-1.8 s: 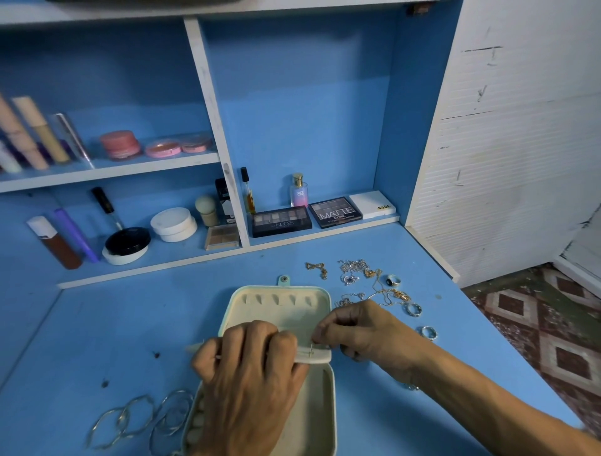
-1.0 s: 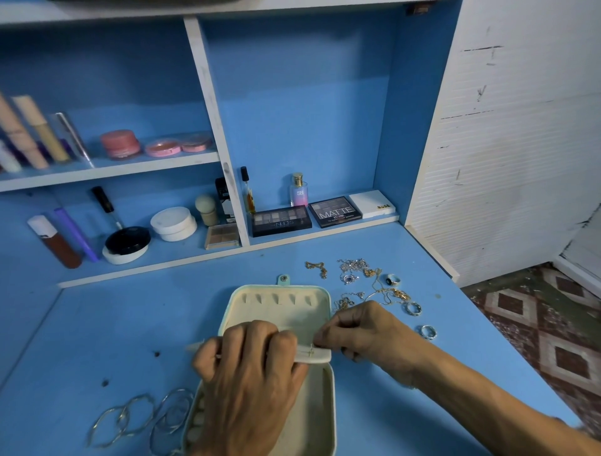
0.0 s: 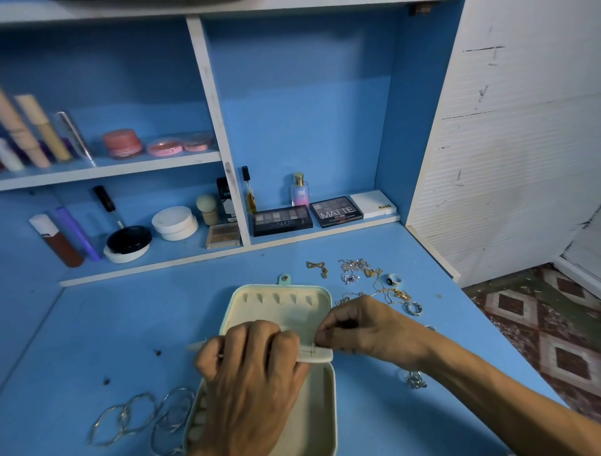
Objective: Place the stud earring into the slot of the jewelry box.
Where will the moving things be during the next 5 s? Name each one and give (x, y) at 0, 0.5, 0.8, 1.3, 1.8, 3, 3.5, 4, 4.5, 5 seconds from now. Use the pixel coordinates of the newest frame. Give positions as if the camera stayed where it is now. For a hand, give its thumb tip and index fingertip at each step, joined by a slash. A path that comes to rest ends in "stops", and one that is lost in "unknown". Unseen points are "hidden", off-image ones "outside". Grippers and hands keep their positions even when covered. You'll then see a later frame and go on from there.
cream earring panel of the jewelry box: (263, 352) (264, 352) (264, 351) (263, 352) (263, 351) (263, 351) (262, 350) (275, 319) (280, 309) (269, 314)
left hand: (297, 340)/(281, 347) (296, 341)/(281, 349) (297, 339)/(281, 349) (304, 337)/(281, 347) (304, 339)/(282, 347) (304, 339)/(281, 345) (310, 339)/(281, 344) (319, 341)/(295, 292) (322, 332)/(305, 258) (277, 279)/(259, 250)
right hand: (323, 340)/(318, 344) (318, 340)/(316, 346) (325, 338)/(317, 344) (317, 342)/(318, 345) (323, 336)/(316, 344) (321, 337)/(314, 340) (319, 339)/(318, 344) (326, 295)/(315, 299) (330, 275)/(328, 281) (329, 285)/(324, 288)

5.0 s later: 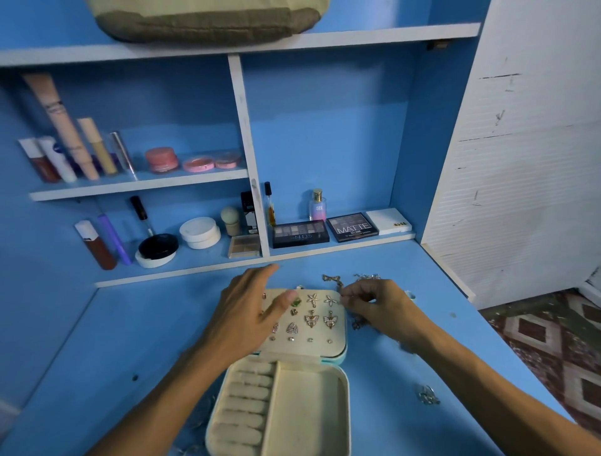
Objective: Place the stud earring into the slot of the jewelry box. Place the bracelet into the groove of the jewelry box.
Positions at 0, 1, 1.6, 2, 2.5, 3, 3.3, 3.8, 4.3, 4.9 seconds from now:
left hand: (296, 290)/(279, 262) (203, 303)/(209, 298) (133, 372)/(131, 369) (137, 375)/(139, 372) (213, 357)/(216, 355) (309, 389)/(304, 384) (320, 371)/(323, 358) (326, 371)/(330, 361) (321, 372)/(328, 353) (313, 370)/(315, 349)
right hand: (344, 298)/(340, 301) (326, 292)/(320, 286) (175, 345)/(181, 340) (177, 342)/(180, 341) (260, 332)/(251, 335) (319, 368)/(320, 364) (322, 367)/(334, 364) (322, 362)/(334, 354) (321, 362)/(336, 361) (326, 345)/(328, 350)

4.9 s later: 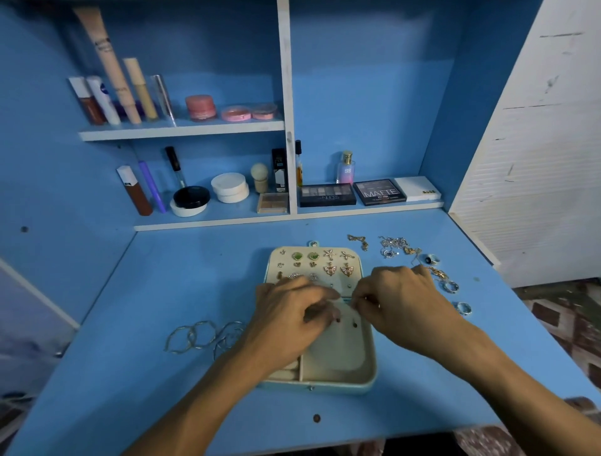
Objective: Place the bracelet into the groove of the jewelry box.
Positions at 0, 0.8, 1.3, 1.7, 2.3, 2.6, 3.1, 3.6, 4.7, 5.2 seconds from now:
gold bamboo-style hoop: (180, 339) (180, 339) (175, 335) (168, 320) (174, 313) (209, 302) (333, 351) (320, 367) stops
large silver hoop: (234, 335) (234, 335) (234, 335) (236, 333) (229, 299) (258, 288) (345, 296) (329, 317) (322, 331) (322, 331)
left hand: (341, 309)/(343, 294) (174, 331)/(172, 330) (160, 316)/(166, 323) (146, 309)/(153, 316) (157, 306)/(165, 310) (193, 290)/(201, 295) (335, 314)/(338, 320) (325, 335)/(326, 339) (216, 301)/(219, 301) (189, 322)/(185, 320)
right hand: (355, 290)/(354, 296) (236, 307)/(236, 300) (240, 304)/(237, 303) (239, 304)/(235, 303) (230, 284)/(228, 291) (271, 271)/(259, 274) (355, 280)/(344, 279) (342, 292)/(331, 292) (298, 293)/(300, 296) (230, 303)/(232, 298)

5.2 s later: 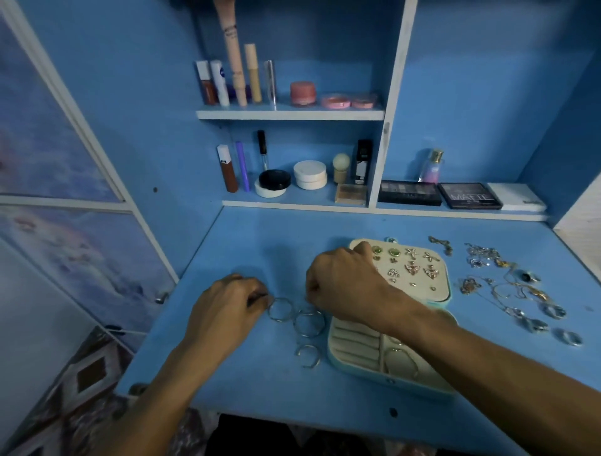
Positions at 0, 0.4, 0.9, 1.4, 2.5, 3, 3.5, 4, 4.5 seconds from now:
gold bamboo-style hoop: (281, 308) (278, 312) (268, 302) (270, 295) (405, 326) (403, 362) stops
large silver hoop: (310, 322) (310, 322) (310, 322) (310, 322) (310, 322) (310, 322) (310, 322) (294, 318) (289, 299)
small silver open hoop: (311, 308) (311, 308) (309, 309) (310, 295) (441, 362) stops
left hand: (272, 294)/(267, 291) (276, 296)/(274, 299) (258, 286)/(257, 292) (260, 282)/(260, 289) (400, 306)/(401, 312) (423, 341)/(418, 337) (314, 282)/(319, 282) (291, 303)/(298, 300) (281, 282)/(283, 289)
right hand: (313, 283)/(312, 279) (311, 297)/(318, 290) (309, 291)/(313, 279) (315, 274)/(305, 284) (435, 336)/(418, 332) (431, 320)/(423, 320) (379, 291)/(375, 293) (302, 334)/(310, 335) (306, 341)/(313, 334)

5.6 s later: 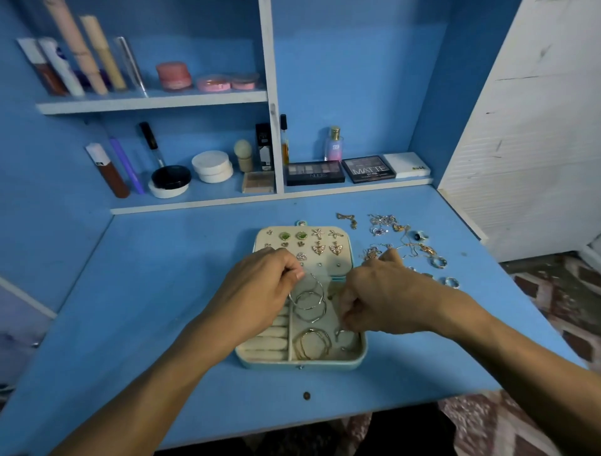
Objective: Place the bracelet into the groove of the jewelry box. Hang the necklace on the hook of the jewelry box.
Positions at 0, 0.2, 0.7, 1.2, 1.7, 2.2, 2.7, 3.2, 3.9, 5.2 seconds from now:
cream earring panel of the jewelry box: (302, 251) (302, 251) (302, 251) (302, 251) (302, 251) (302, 251) (301, 239) (297, 266) (297, 303) (303, 305)
large silver hoop: (306, 292) (310, 300) (314, 311) (314, 311) (314, 311) (314, 311) (314, 311) (314, 311) hidden hidden
left hand: (300, 266)/(300, 276) (306, 271)/(308, 276) (316, 283)/(316, 279) (309, 288)/(304, 281) (326, 304)/(311, 285) (255, 232)/(263, 237) (246, 219)/(258, 210) (237, 277)/(246, 269) (236, 313)/(246, 296) (376, 228)/(376, 231)
right hand: (344, 307)/(342, 310) (340, 294)/(335, 297) (333, 280)/(334, 282) (348, 254)/(346, 254) (343, 250)/(345, 246) (342, 228)/(338, 228) (347, 210)/(339, 209) (359, 261)/(350, 258) (358, 306)/(348, 306) (412, 253)/(401, 253)

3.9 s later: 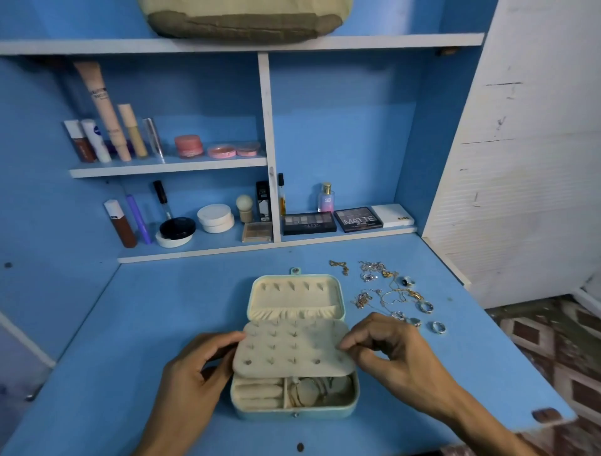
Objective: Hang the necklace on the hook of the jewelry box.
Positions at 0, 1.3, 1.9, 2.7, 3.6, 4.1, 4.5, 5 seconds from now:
dark gold chain necklace: (340, 266) hidden hidden hidden (346, 268) (354, 256) (336, 253) (280, 269)
thin gold pendant necklace: (409, 293) hidden hidden (416, 275) (409, 269) (401, 257) (389, 246) (328, 260)
left hand: (235, 359)/(245, 341) (367, 275)/(368, 277) (365, 258)/(364, 258) (358, 254)/(361, 254) (336, 257)/(339, 262) (347, 237)/(349, 237) (338, 219)/(348, 226) (277, 248)/(292, 250)
right hand: (352, 350)/(341, 351) (402, 298)/(393, 298) (402, 295)/(394, 298) (419, 265)/(411, 265) (412, 239)/(402, 238) (408, 219)/(395, 222) (385, 202)/(378, 208) (330, 225)/(317, 224)

